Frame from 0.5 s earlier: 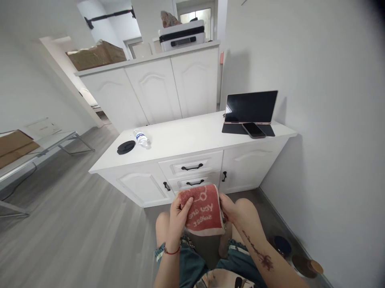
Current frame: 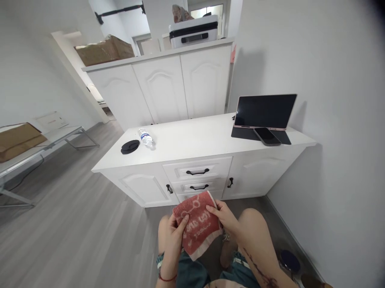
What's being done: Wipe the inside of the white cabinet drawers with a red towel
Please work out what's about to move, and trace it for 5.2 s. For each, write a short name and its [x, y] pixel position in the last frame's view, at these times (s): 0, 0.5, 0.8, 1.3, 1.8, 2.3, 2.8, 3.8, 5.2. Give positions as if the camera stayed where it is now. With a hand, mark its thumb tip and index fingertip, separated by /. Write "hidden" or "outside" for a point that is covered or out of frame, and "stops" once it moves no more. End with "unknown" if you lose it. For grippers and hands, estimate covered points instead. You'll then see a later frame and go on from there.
red towel with lettering: [198, 223] [181, 227] [178, 232] [172, 227] [157, 221] [148, 200] [156, 180] [174, 177] [190, 191]
white drawer with black handle: [197, 170] [197, 170] [199, 177] [201, 187] [201, 193] [202, 196] [203, 204] [204, 209] [204, 209]
left hand: [187, 216]/[186, 211] [176, 229]/[170, 222] [166, 225]/[159, 216] [160, 225]/[164, 217] [148, 227]/[144, 218] [133, 200]/[134, 191] [146, 175]/[150, 171] [180, 172]/[178, 174] [185, 208]/[196, 189]
right hand: [207, 203]/[204, 201] [197, 176]/[196, 174] [197, 182]/[198, 184] [199, 193]/[199, 195] [200, 200]/[201, 202] [200, 204]/[201, 206] [201, 212]/[203, 214] [202, 218]/[203, 219] [202, 218]/[203, 219]

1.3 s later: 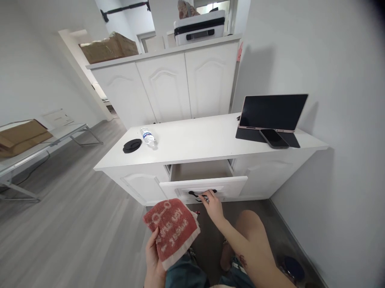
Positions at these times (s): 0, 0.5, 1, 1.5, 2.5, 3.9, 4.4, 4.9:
red towel with lettering: [173, 230] [157, 223] [149, 201] [157, 181] [176, 178] [192, 192] [192, 192] [200, 194]
white drawer with black handle: [203, 189] [203, 195] [204, 199] [205, 207] [206, 212] stops
left hand: [160, 227]/[165, 220] [148, 229]/[144, 220] [134, 201]/[134, 192] [147, 175]/[151, 171] [182, 173]/[180, 175] [186, 210]/[198, 190] [190, 205]/[200, 193] [196, 205]/[208, 200]
right hand: [201, 195]/[201, 197] [202, 202]/[202, 204] [202, 207]/[203, 208] [203, 215]/[204, 217] [204, 221]/[205, 222] stops

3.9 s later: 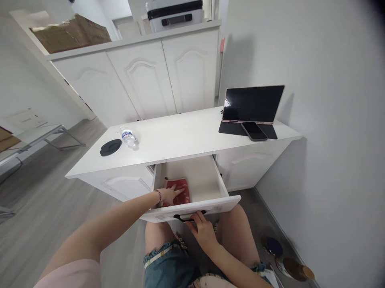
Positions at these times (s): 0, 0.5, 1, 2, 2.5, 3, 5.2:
red towel with lettering: [177, 191] [178, 191] [186, 192] [205, 179] [202, 168] [199, 164] [186, 197]
left hand: [172, 210]/[184, 188] [176, 205]/[186, 191] [182, 204]/[194, 198] [207, 198]/[213, 180] [205, 181]/[211, 167] [205, 172]/[206, 162] [187, 207]/[191, 204]

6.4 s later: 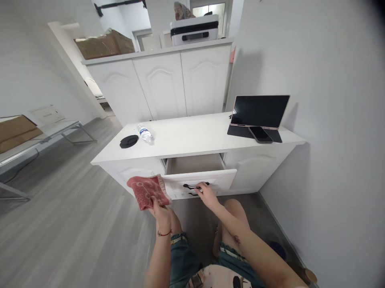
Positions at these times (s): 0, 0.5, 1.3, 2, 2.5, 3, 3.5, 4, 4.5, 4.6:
red towel with lettering: [160, 175] [165, 183] [215, 177] [216, 189] [188, 193] [170, 192] [185, 182] [205, 178] [217, 177] [219, 176]
right hand: [197, 188]/[196, 188] [233, 169]/[228, 167] [238, 165]/[228, 168] [232, 167]/[230, 172] stops

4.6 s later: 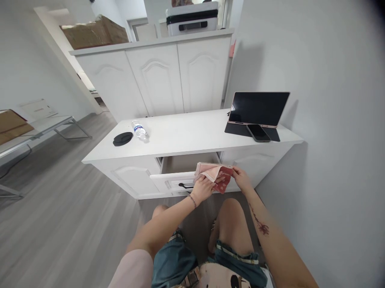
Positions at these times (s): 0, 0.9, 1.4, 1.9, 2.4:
red towel with lettering: [215, 176] [185, 175] [155, 178] [142, 197] [146, 230]
left hand: [216, 186]/[224, 177] [188, 186]/[194, 174] [161, 187]/[161, 174] [135, 192]/[139, 184] [128, 231]/[131, 221]
right hand: [229, 168]/[225, 169] [228, 168]/[225, 170] [229, 168]/[226, 170] [229, 171]/[229, 166] [192, 190]/[189, 186]

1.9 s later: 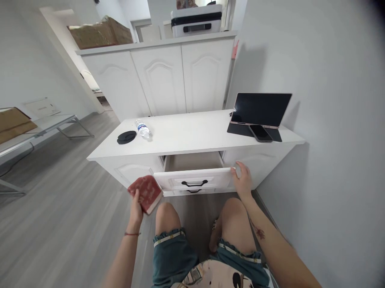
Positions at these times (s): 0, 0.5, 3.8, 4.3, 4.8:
red towel with lettering: [146, 194] [150, 226] hidden hidden [183, 218]
white drawer with black handle: [194, 190] [194, 190] [194, 188] [195, 198] [197, 203]
white drawer with black handle: [194, 180] [194, 179] [193, 162] stops
left hand: [139, 189]/[143, 181] [133, 226]/[136, 216] unknown
right hand: [232, 169]/[232, 165] [195, 188]/[192, 184] [196, 193]/[195, 192] [197, 204]/[196, 204] unknown

